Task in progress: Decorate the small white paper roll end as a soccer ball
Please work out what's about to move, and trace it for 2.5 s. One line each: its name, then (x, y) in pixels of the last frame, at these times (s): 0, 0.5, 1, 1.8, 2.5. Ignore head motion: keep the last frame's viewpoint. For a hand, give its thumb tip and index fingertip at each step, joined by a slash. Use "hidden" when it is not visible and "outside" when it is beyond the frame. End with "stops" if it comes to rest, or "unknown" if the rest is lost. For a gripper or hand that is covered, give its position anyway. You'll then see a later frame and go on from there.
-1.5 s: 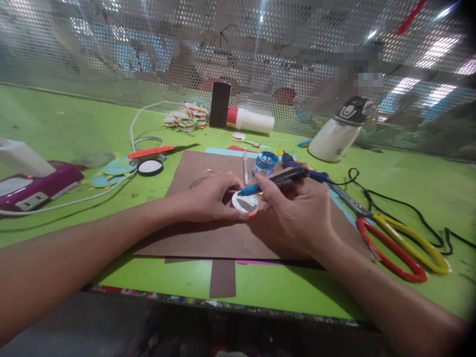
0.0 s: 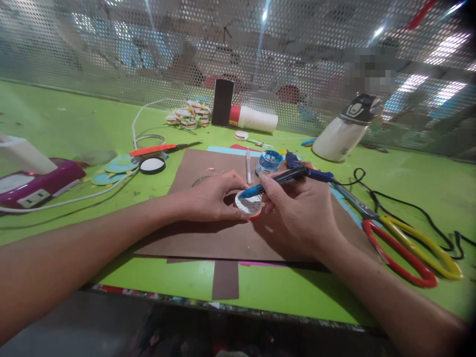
blue and black marker pen: (274, 182) (272, 186) (290, 174) (275, 182) (272, 183)
right hand: (260, 179)/(261, 192) (252, 186)/(251, 194) (269, 170)/(271, 183) (260, 178)/(262, 190) (257, 179)/(260, 193)

